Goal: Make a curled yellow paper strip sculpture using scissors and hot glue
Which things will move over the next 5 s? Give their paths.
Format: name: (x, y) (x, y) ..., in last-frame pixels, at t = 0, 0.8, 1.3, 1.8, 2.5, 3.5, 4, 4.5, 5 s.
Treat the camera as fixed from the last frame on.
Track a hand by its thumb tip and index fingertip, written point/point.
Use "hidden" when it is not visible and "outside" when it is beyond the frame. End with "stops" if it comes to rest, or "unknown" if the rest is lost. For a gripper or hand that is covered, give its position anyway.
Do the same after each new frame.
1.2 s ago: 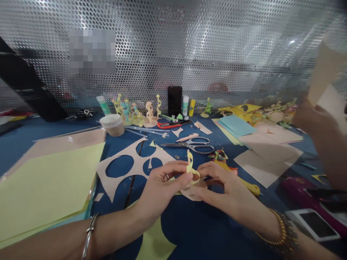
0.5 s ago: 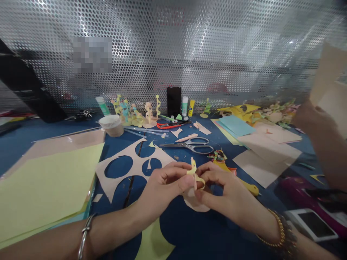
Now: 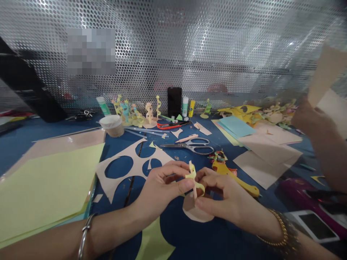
yellow curled paper sculpture on a round pink base: (195, 190) (214, 165) (186, 120) (185, 127) (188, 127) stops
whole yellow paper sheet: (51, 186) (51, 186) (51, 186) (51, 186) (51, 186) (51, 186) (53, 190) (60, 154) (179, 193)
left hand: (195, 182)/(193, 179) (184, 168)/(189, 174) (183, 194)/(187, 219) (185, 201)/(192, 210) (150, 165)/(151, 192) (111, 227)/(120, 199) (78, 187)/(73, 163) (49, 173)/(62, 149) (156, 178)/(142, 143)
right hand: (196, 202)/(194, 206) (207, 175)/(208, 177) (184, 124)/(185, 123) (185, 131)/(185, 130) (206, 109)/(203, 113) (216, 210)/(201, 199) (213, 210)/(199, 200) (221, 195)/(202, 182) (216, 165)/(213, 175)

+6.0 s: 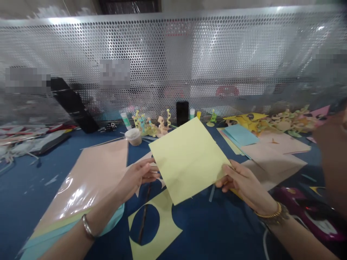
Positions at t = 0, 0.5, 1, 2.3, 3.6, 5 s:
whole yellow paper sheet: (189, 159) (180, 161) (172, 156) (189, 179) (191, 178) (186, 169)
left hand: (153, 162)/(159, 162) (159, 172)/(160, 172) (154, 167)/(156, 167) (174, 218)/(175, 207) (171, 201)/(167, 210) (208, 192)/(208, 195)
right hand: (220, 165)/(221, 171) (213, 174)/(210, 168) unknown

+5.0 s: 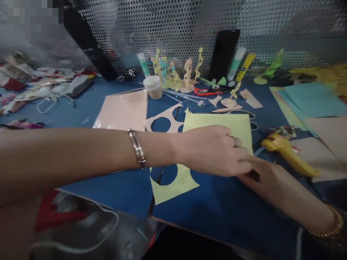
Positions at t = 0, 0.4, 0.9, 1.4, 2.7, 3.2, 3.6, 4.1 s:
whole yellow paper sheet: (218, 130) (216, 139) stops
left hand: (248, 164)/(240, 165) (210, 169)/(205, 162) (193, 158)/(189, 164) (191, 156)/(184, 164) (209, 219)/(213, 177) (209, 216)/(214, 178) (207, 212)/(215, 179) (206, 212)/(215, 180)

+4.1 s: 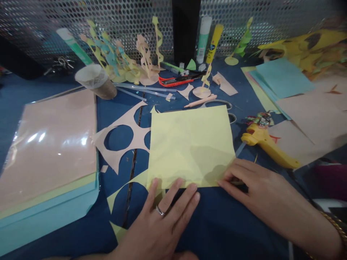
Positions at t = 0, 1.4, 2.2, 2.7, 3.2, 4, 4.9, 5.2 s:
whole yellow paper sheet: (191, 146) (192, 146) (193, 150) (182, 153) (184, 170) (184, 150) (161, 82) (196, 120)
left hand: (194, 249)/(199, 199) (194, 242)/(198, 197) (172, 248)/(175, 197) (140, 226)/(146, 196) (154, 238)/(207, 246) (150, 174)/(153, 142) (189, 150)/(184, 134) (198, 168)/(189, 141)
right hand: (221, 179)/(226, 186) (248, 216)/(236, 199) (224, 224)/(209, 197) (223, 223)/(208, 196) outside (210, 128)/(210, 118) (212, 136)/(215, 117) (210, 146)/(211, 125)

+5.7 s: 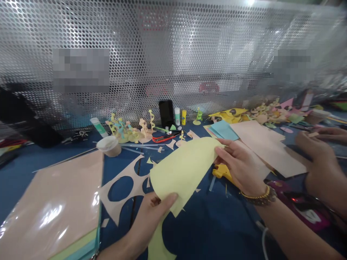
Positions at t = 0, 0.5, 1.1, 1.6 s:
whole yellow paper sheet: (183, 170) (145, 145) (142, 162) (150, 170)
metal scissors: (189, 156) (189, 156) (182, 159) (201, 182)
left hand: (178, 194)/(180, 197) (161, 178)/(159, 181) (162, 177)/(162, 179) (171, 187)/(171, 187)
right hand: (216, 147)/(213, 141) (226, 173)/(227, 168) (188, 162)/(187, 158) (209, 186)/(201, 188)

